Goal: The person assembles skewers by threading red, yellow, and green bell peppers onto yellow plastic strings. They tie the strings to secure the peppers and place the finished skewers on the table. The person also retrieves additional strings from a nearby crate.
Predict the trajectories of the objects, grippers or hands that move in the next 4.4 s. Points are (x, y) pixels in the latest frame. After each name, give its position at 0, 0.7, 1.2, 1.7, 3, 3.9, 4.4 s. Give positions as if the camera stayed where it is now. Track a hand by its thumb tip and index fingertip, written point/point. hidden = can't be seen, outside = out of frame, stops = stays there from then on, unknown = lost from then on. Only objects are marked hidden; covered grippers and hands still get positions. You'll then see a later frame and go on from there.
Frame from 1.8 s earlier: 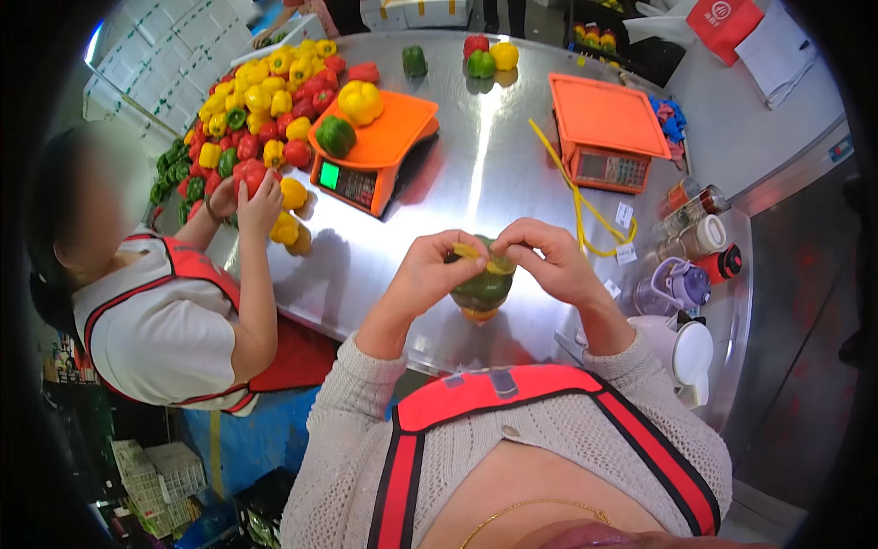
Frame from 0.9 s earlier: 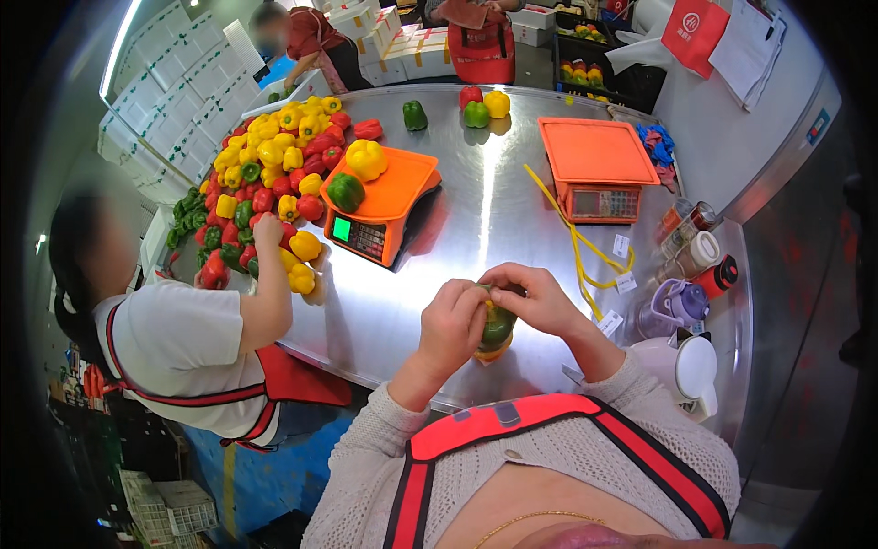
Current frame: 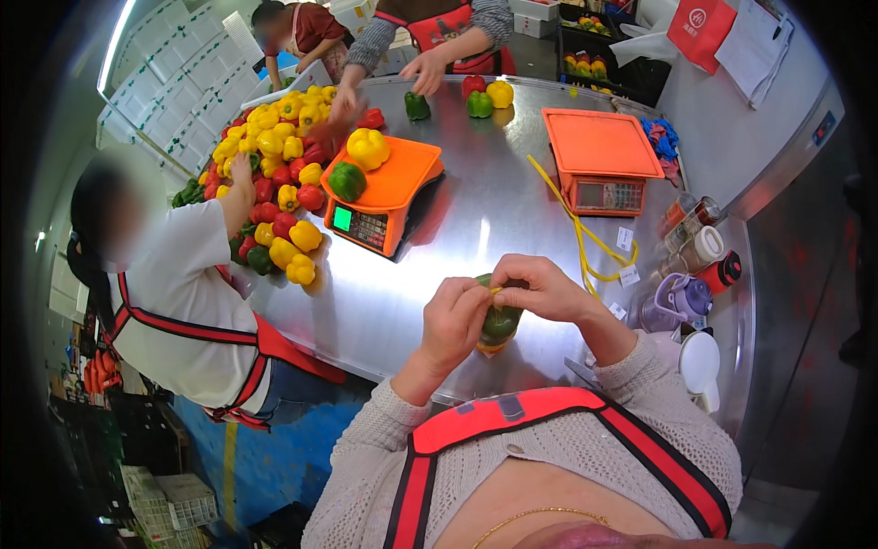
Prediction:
net pack of three bell peppers: (497, 318) (515, 257) (524, 251) (561, 130) stops
yellow mesh bag with label: (580, 244) (580, 244) (580, 244) (580, 244) (502, 304) (493, 330) (508, 339)
left hand: (486, 300)/(486, 291) (469, 288)/(463, 272) (505, 332)/(485, 295) (501, 228)/(483, 197) (464, 311)/(464, 314) (464, 296)/(468, 301) (475, 323)/(475, 319)
right hand: (498, 298)/(497, 291) (520, 245)/(521, 242) (509, 332)/(525, 296) (536, 221)/(546, 200) (498, 301)/(495, 282) (500, 313)/(500, 306) (514, 279)/(509, 284)

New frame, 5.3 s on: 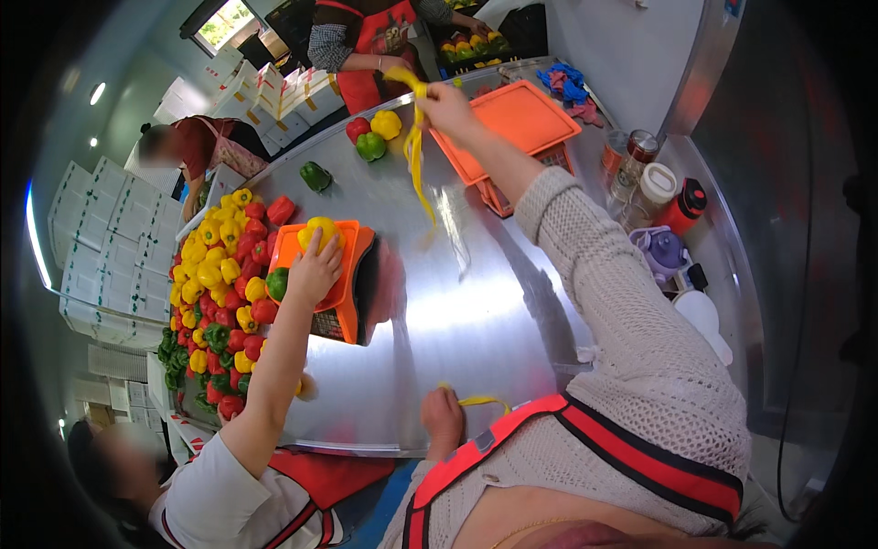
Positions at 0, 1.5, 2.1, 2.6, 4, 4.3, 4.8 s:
yellow mesh bag with label: (473, 401) (441, 394) (454, 401) (476, 439) (594, 541) outside outside
left hand: (452, 392)/(448, 396) (412, 382)/(420, 376) (414, 381)/(420, 381) (457, 410)/(463, 408) (615, 531)/(616, 530) outside outside
right hand: (414, 98)/(412, 101) (449, 357)/(449, 360) (469, 368)/(464, 370) (500, 399)/(496, 408) (598, 545)/(596, 535) outside outside

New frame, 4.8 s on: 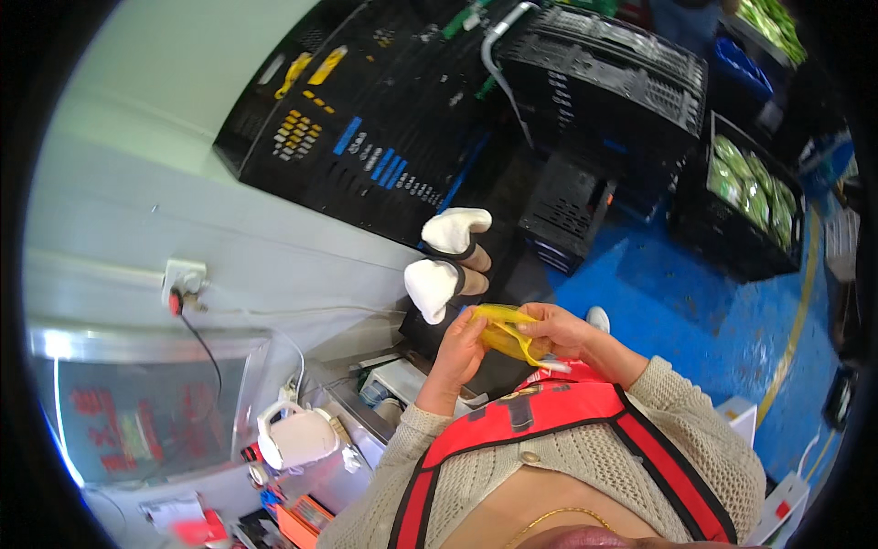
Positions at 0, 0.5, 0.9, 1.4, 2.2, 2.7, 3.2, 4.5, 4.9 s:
yellow mesh bag with label: (508, 332) (571, 305) (598, 287) (596, 220) (577, 193) (571, 187) (580, 194) (572, 199) (565, 201)
large bundle of yellow mesh bags: hidden hidden hidden (299, 75) (299, 75) (294, 69) (311, 63) (249, 38) (221, 39)
left hand: (483, 315)/(491, 310) (560, 304)/(567, 303) (540, 298)/(542, 300) (329, 89)/(329, 92) (285, 123)/(283, 128) (360, 71)/(360, 56) (333, 64)/(332, 61) (164, 22)/(179, 8) (134, 26)/(150, 6)
right hand: (517, 325)/(519, 325) (583, 265)/(570, 268) (588, 266)/(578, 273) (591, 196)/(587, 203) (579, 179)/(575, 184) (571, 169)/(567, 173) (580, 178)/(577, 182) (571, 184)/(569, 190) (566, 189)/(564, 193)

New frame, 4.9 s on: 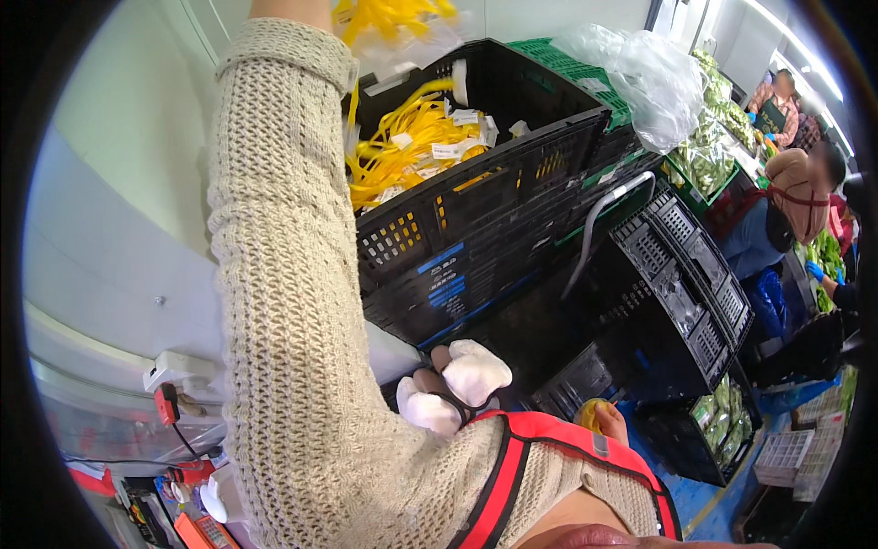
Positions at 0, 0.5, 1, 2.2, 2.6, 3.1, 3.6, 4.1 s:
yellow mesh bag with label: (591, 414) (592, 411) (601, 411) outside outside outside (138, 519) outside
large bundle of yellow mesh bags: (391, 16) hidden hidden outside outside outside outside outside
right hand: (598, 405)/(594, 406) (597, 402)/(592, 404) (600, 398)/(594, 397) outside outside outside (121, 505)/(126, 509) outside/(274, 548)

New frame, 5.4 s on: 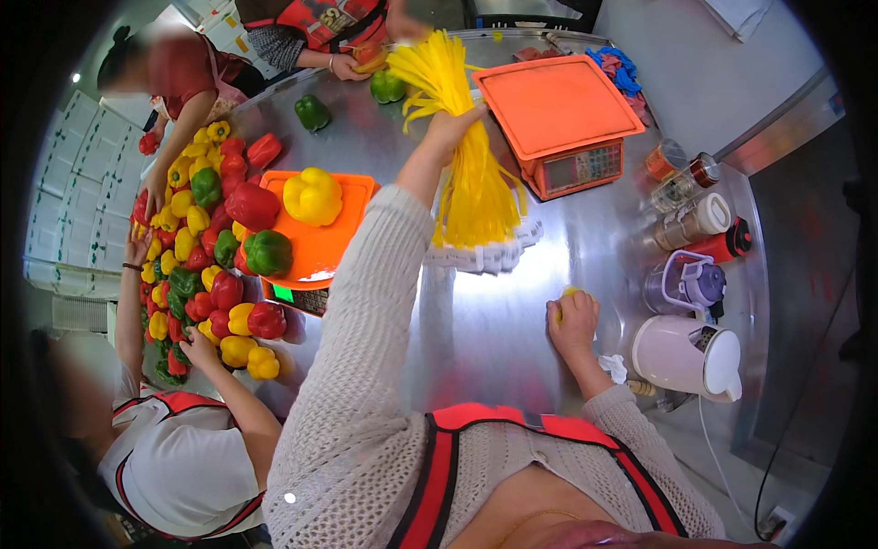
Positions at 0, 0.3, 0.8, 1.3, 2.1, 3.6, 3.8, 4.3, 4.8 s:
yellow mesh bag with label: (572, 292) (570, 292) (582, 277) (544, 394) (384, 383) (413, 315) (478, 380) (506, 391) (461, 414)
red bell pepper: (252, 206) (252, 206) (252, 206) (252, 206) (252, 206) (321, 253) (415, 309) (421, 328) (421, 328)
yellow bell pepper: (313, 196) (313, 196) (313, 196) (313, 196) (313, 196) (364, 284) (449, 343) (454, 378) (454, 378)
green bell pepper: (268, 253) (268, 253) (268, 253) (268, 253) (268, 253) (337, 316) (415, 358) (419, 378) (405, 396)
left hand: (477, 110)/(471, 117) (484, 171)/(468, 155) (477, 374)/(477, 366) (516, 407)/(506, 357) (362, 399)/(376, 379) (352, 290)/(315, 232) (434, 343)/(411, 288) (437, 389)/(405, 321) (464, 431)/(471, 387)
right hand: (552, 305)/(560, 306) (551, 306)/(559, 307) (567, 278)/(586, 268) (551, 383)/(533, 364) (409, 348)/(387, 340) (394, 316)/(395, 231) (465, 367)/(475, 304) (498, 382)/(506, 339) (469, 414)/(451, 391)

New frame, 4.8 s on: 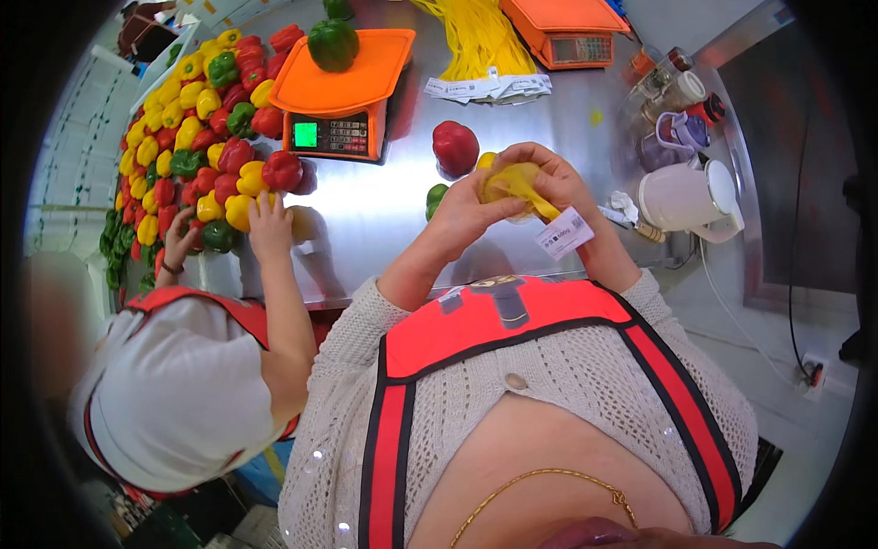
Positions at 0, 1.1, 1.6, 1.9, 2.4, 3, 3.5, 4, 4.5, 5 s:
yellow mesh bag with label: (513, 187) (494, 180) (427, 133) (449, 155) (461, 130) (492, 175) (493, 162) (506, 172) (516, 175) (523, 174)
red bell pepper: (454, 147) (454, 147) (454, 147) (449, 149) (462, 121) (498, 169) (496, 155) (508, 165) (519, 169) (525, 170)
left hand: (518, 203)/(516, 171) (479, 175)/(480, 176) (408, 127)/(404, 131) (425, 141)/(430, 144) (435, 112)/(444, 113) (468, 156)/(470, 162) (468, 141)/(469, 150) (476, 148)/(482, 165) (489, 154)/(489, 167) (495, 153)/(494, 167)
right hand: (524, 177)/(505, 156) (514, 166)/(514, 172) (440, 109)/(449, 116) (452, 125)/(459, 131) (469, 101)/(470, 108) (512, 144)/(514, 153) (514, 133)/(516, 141) (524, 144)/(519, 151) (532, 143)/(518, 148) (540, 148)/(523, 149)

